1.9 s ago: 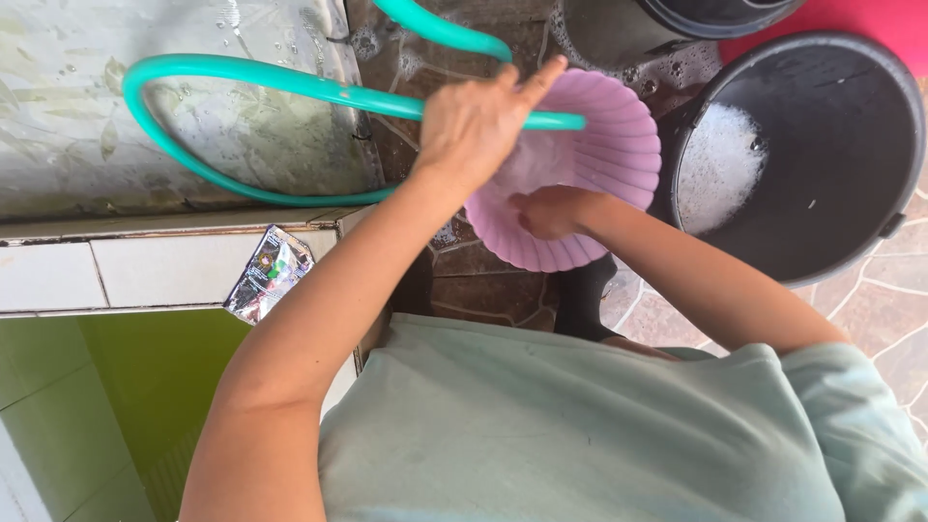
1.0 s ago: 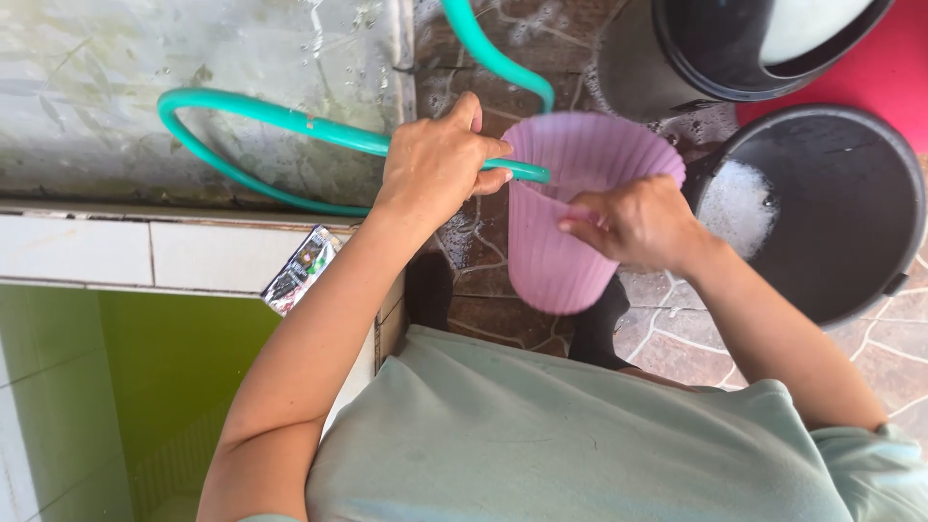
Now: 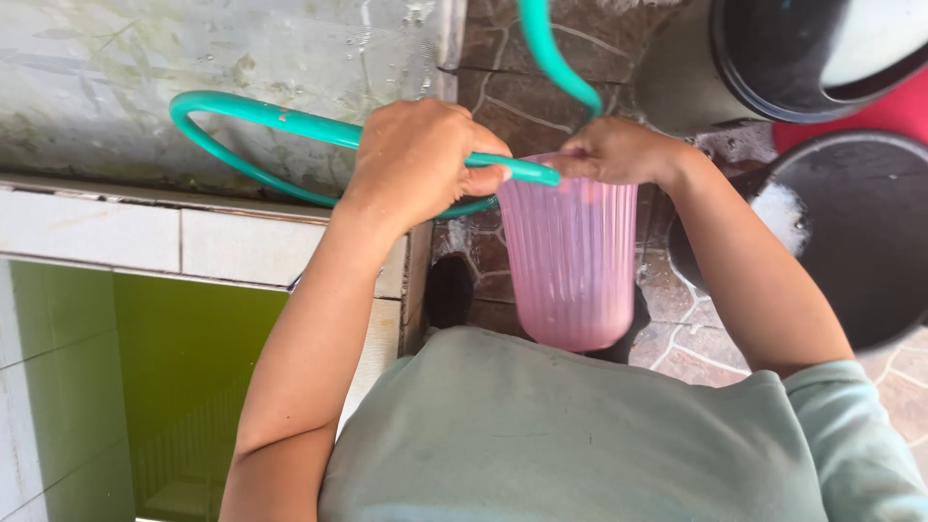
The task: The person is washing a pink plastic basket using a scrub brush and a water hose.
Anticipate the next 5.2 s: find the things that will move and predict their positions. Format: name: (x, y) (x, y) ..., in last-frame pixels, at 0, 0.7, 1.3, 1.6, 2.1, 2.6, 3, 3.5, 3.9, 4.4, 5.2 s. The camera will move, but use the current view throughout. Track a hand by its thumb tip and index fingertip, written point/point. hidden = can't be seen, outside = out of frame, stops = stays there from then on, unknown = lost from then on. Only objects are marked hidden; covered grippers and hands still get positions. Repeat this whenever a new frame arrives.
pink ribbed plastic basket: (570, 246) (604, 195) (634, 119) (639, 118) (639, 118) (639, 118) (639, 118) (624, 120) (626, 140) (589, 180) (586, 204)
green water hose: (283, 119) (339, 112) (326, 119) (340, 117) (367, 135) (429, 210) (534, 307) (531, 286) (518, 319) (514, 338) (507, 390)
left hand: (497, 181)/(504, 163) (520, 217)/(527, 200) (539, 191)/(536, 175) (561, 155)/(565, 126) (573, 138)/(595, 91) (586, 150)/(604, 105) (581, 100)/(594, 94) (585, 65)/(614, 36) (540, 90)/(574, 42) (514, 126)/(550, 78) (526, 143)/(559, 106)
right hand: (551, 174)/(566, 185) (617, 148)/(630, 154) (559, 210)/(581, 203) (558, 179)/(559, 162) (600, 55)/(582, 71) (641, 74)/(615, 76) (664, 111)/(637, 81) (673, 88)/(647, 57) (630, 133)/(603, 109) (611, 149)/(581, 123) (563, 219)/(530, 211)

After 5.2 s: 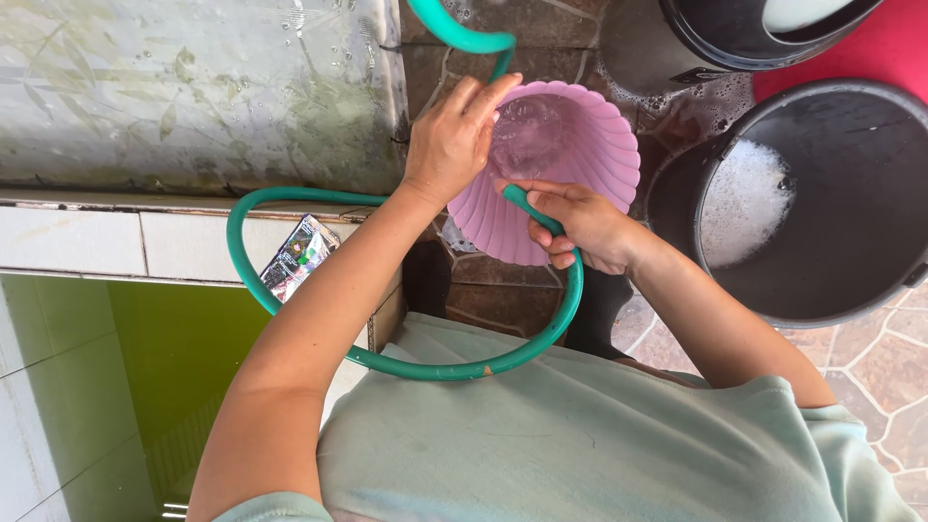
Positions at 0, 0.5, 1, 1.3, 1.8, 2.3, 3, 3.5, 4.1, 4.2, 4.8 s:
pink ribbed plastic basket: (541, 171) (561, 140) (566, 129) (561, 127) (562, 136) (570, 130) (586, 144) (586, 118) (607, 105) (613, 93) (578, 100)
green water hose: (486, 368) (471, 379) (459, 382) (460, 370) (440, 355) (448, 341) (424, 297) (467, 243) (480, 296) (488, 304) (512, 293)
left hand: (490, 116)/(517, 73) (503, 97)/(496, 67) (480, 115)/(484, 74) (494, 113)/(503, 71) (510, 124)/(528, 83) (511, 108)/(531, 67) (514, 104)/(531, 50) (505, 108)/(529, 78) (522, 165)/(532, 155) (551, 145)/(544, 144) (575, 132)/(565, 102)
right hand: (533, 192)/(501, 186) (532, 208)/(506, 192) (539, 223)/(520, 208) (562, 215)/(550, 196) (556, 231)/(544, 216) (593, 226)/(591, 204) (551, 124)/(542, 98) (543, 81)/(529, 110) (571, 107)/(549, 103) (574, 111)/(556, 112) (593, 103)/(577, 108)

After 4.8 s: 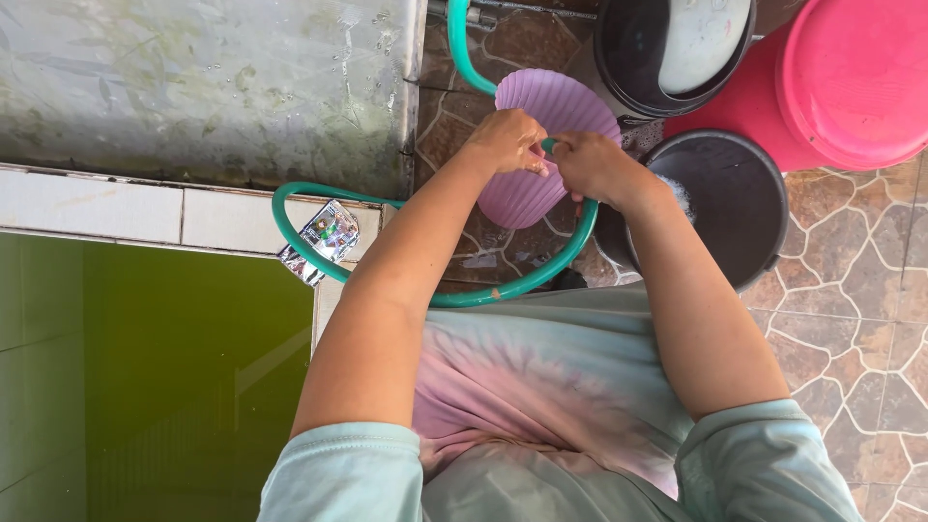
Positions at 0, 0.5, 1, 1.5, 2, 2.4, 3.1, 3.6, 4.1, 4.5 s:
pink ribbed plastic basket: (548, 145) (559, 152) (563, 150) (557, 139) (547, 131) (543, 126) (543, 125) (551, 109) (553, 109) (568, 106)
green water hose: (494, 293) (486, 308) (512, 313) (500, 299) (507, 302) (508, 296) (500, 305) stops
left hand: (544, 175)/(536, 152) (545, 188)/(544, 177) (546, 203)/(532, 185) (539, 166)/(540, 161) (536, 142)/(551, 142) (511, 128)/(531, 126) (519, 139)/(538, 121) (516, 175)/(571, 116) (530, 152)/(571, 109) (539, 172)/(534, 174)
right hand: (560, 146)/(547, 151) (562, 165)/(553, 169) (555, 176)/(535, 174) (573, 165)/(562, 161) (585, 163)/(570, 158) (589, 154)/(576, 150) (559, 153)/(543, 146) (566, 156)/(558, 160) (567, 153)/(560, 154) (576, 158)/(563, 159)

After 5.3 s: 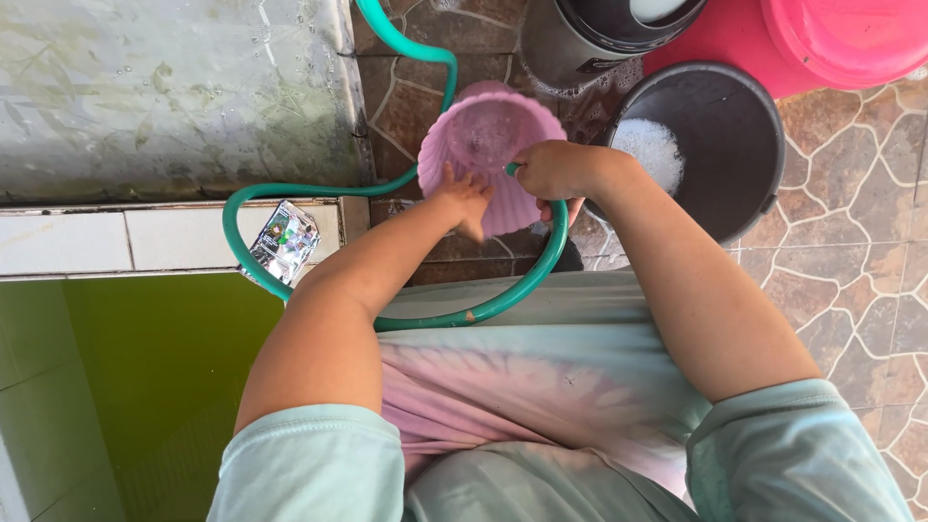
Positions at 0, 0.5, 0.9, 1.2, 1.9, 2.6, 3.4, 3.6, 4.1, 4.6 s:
pink ribbed plastic basket: (490, 157) (490, 142) (498, 120) (501, 101) stops
green water hose: (470, 315) (474, 307) (482, 304) (487, 303) (484, 289) (486, 284) (489, 306) stops
left hand: (470, 242)/(489, 185) (482, 237)/(500, 171) (526, 190)/(503, 171) (535, 155)/(504, 180) (490, 101)/(483, 89) (458, 63)/(464, 33) (433, 133)/(444, 58) (434, 139)/(445, 60) (434, 142)/(447, 60) (457, 121)/(455, 53)
right hand: (524, 175)/(506, 167) (532, 174)/(519, 164) (542, 162)/(529, 152) (545, 152)/(531, 146) (504, 115)/(490, 93) (482, 96)/(474, 66) (476, 126)/(453, 115) (474, 126)/(452, 113) (470, 127)/(449, 115) (467, 130)/(448, 115)

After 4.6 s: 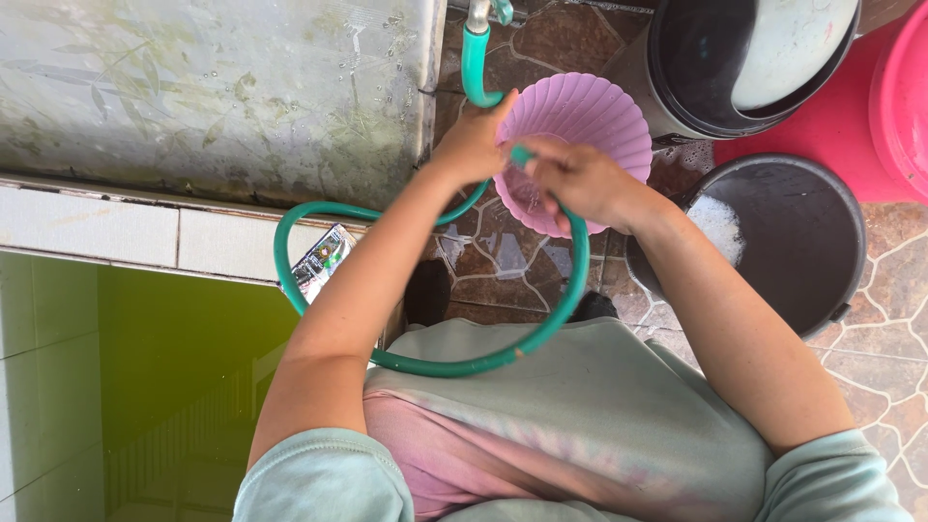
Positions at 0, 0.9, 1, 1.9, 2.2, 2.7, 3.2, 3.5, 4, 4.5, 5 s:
green water hose: (518, 351) (376, 252) (368, 228) (324, 193) (327, 193) (338, 197) (362, 202) (405, 199) (391, 189) (374, 202) (378, 200)
left hand: (512, 157)/(523, 92) (555, 211)/(553, 183) (539, 205)/(546, 176) (479, 180)/(499, 169) (482, 181)/(501, 171) (498, 183)/(519, 169) (537, 166)/(551, 140) (587, 168)/(604, 132) (551, 205)/(571, 211) (523, 150)/(530, 108) (533, 150)/(540, 114)
right hand: (531, 174)/(512, 154) (604, 112)/(590, 121) (605, 106)/(589, 126) (511, 172)/(515, 164) (515, 175)/(523, 166) (519, 182)/(520, 191) (565, 115)/(557, 119) (647, 102)/(637, 90) (594, 224)/(579, 208) (526, 117)/(545, 75) (550, 108)/(548, 100)

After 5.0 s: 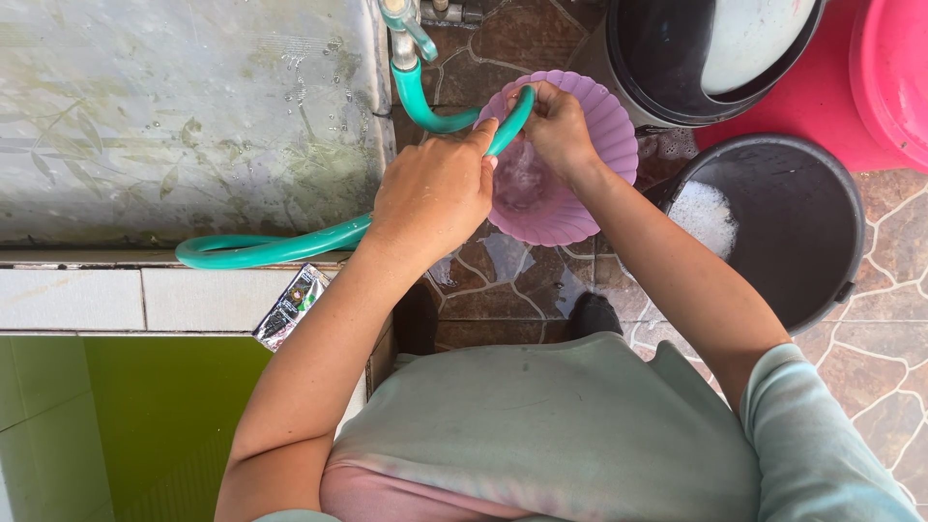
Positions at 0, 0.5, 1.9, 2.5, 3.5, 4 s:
green water hose: (331, 238) (337, 239) (574, 325) (576, 379) (564, 391) (576, 395)
left hand: (487, 164)/(491, 124) (498, 168)/(501, 127) (597, 100)/(603, 84) (597, 130)/(598, 77) (528, 195)/(529, 182) (549, 232)/(544, 222)
right hand: (512, 107)/(508, 99) (528, 109)/(518, 101) (636, 140)/(618, 120) (635, 209)/(628, 221) (547, 214)/(524, 193) (587, 218)/(567, 205)

